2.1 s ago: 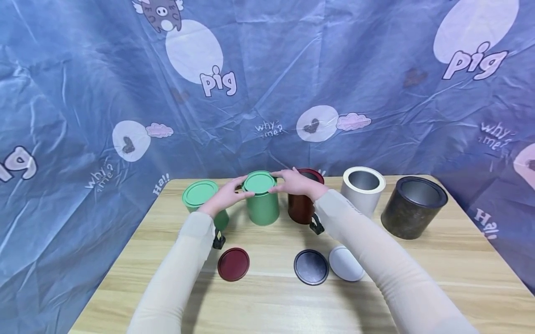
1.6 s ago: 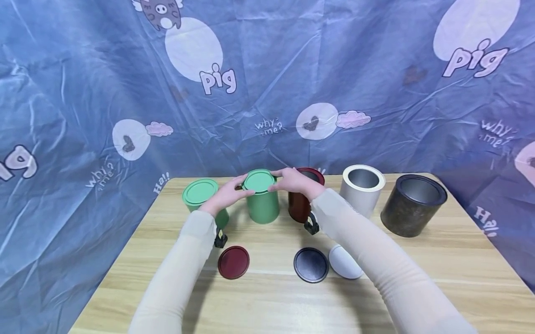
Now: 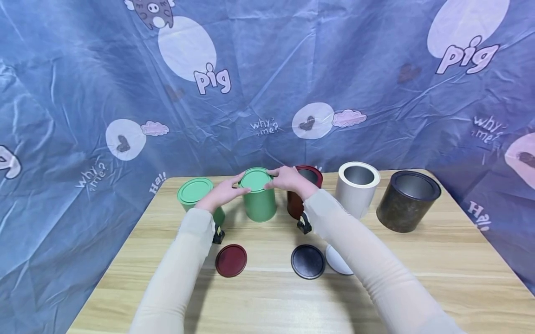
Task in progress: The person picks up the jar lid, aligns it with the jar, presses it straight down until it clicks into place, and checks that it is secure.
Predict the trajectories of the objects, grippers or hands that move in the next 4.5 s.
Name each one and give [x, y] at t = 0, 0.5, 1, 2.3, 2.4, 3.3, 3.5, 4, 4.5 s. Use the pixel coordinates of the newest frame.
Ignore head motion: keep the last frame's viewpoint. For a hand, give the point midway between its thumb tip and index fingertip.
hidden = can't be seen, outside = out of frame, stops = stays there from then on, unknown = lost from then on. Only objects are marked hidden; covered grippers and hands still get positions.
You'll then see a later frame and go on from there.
right hand: [269, 179] [269, 179] [270, 180] [258, 204] [256, 209] [251, 246] [248, 251] [249, 256] [248, 261]

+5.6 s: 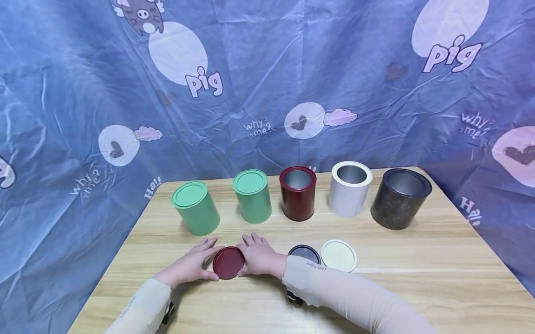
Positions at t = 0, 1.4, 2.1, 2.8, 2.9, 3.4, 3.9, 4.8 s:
dark red round lid: [228, 263] [231, 254] [235, 242] [237, 228] [238, 226] [242, 216] [251, 206] [276, 190]
left hand: [224, 266] [227, 255] [232, 246] [233, 232] [234, 229] [239, 219] [247, 210] [273, 193]
right hand: [241, 266] [241, 255] [245, 243] [250, 226] [250, 224] [257, 214] [268, 204] [293, 188]

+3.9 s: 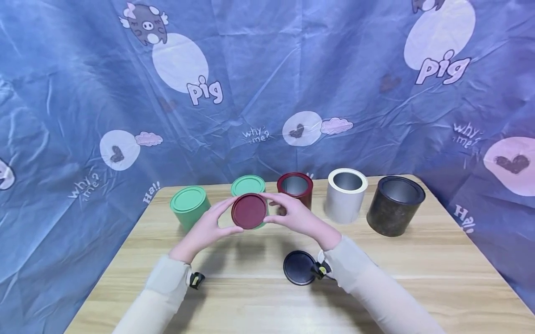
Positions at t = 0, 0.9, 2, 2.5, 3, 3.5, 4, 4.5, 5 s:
dark red round lid: [249, 211] [273, 195] [291, 179] [294, 176] [294, 180] stops
left hand: [245, 215] [270, 197] [291, 179] [296, 175] [294, 180] [294, 183] stops
right hand: [266, 209] [291, 193] [311, 177] [313, 173] [312, 178] [310, 181] stops

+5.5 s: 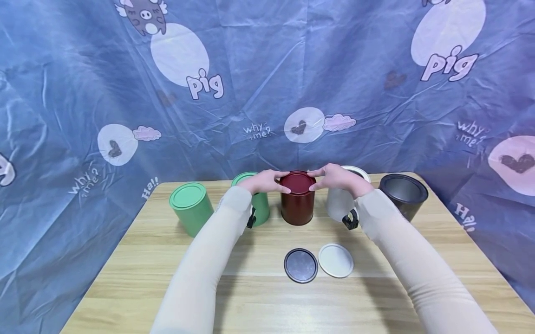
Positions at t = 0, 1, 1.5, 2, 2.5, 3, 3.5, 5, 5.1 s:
left hand: [296, 182] [296, 182] [298, 181] [309, 194] [319, 211] [332, 239] [336, 253] [331, 267] [331, 267]
right hand: [314, 181] [315, 181] [316, 181] [326, 193] [336, 211] [347, 234] [354, 250] [352, 268] [352, 268]

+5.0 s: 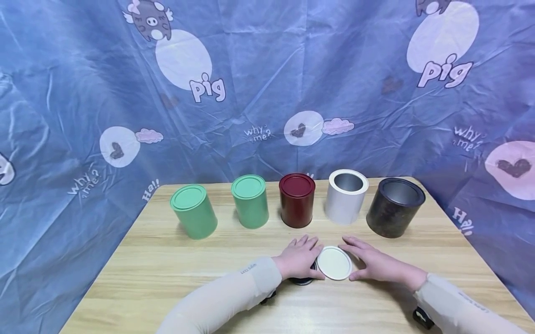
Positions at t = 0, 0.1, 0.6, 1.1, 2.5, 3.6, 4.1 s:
white round lid: [334, 263] [334, 263] [334, 263] [334, 263] [338, 256] [345, 233] [350, 223]
right hand: [351, 265] [350, 265] [349, 265] [350, 266] [353, 258] [364, 235] [371, 224]

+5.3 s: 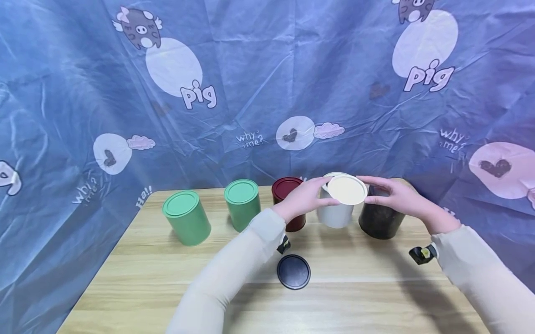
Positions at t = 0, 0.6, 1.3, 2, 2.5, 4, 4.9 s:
white round lid: [347, 190] [347, 176] [341, 175] [339, 181] stops
left hand: [346, 190] [345, 178] [340, 177] [340, 183] stops
right hand: [368, 190] [366, 175] [360, 175] [357, 180] stops

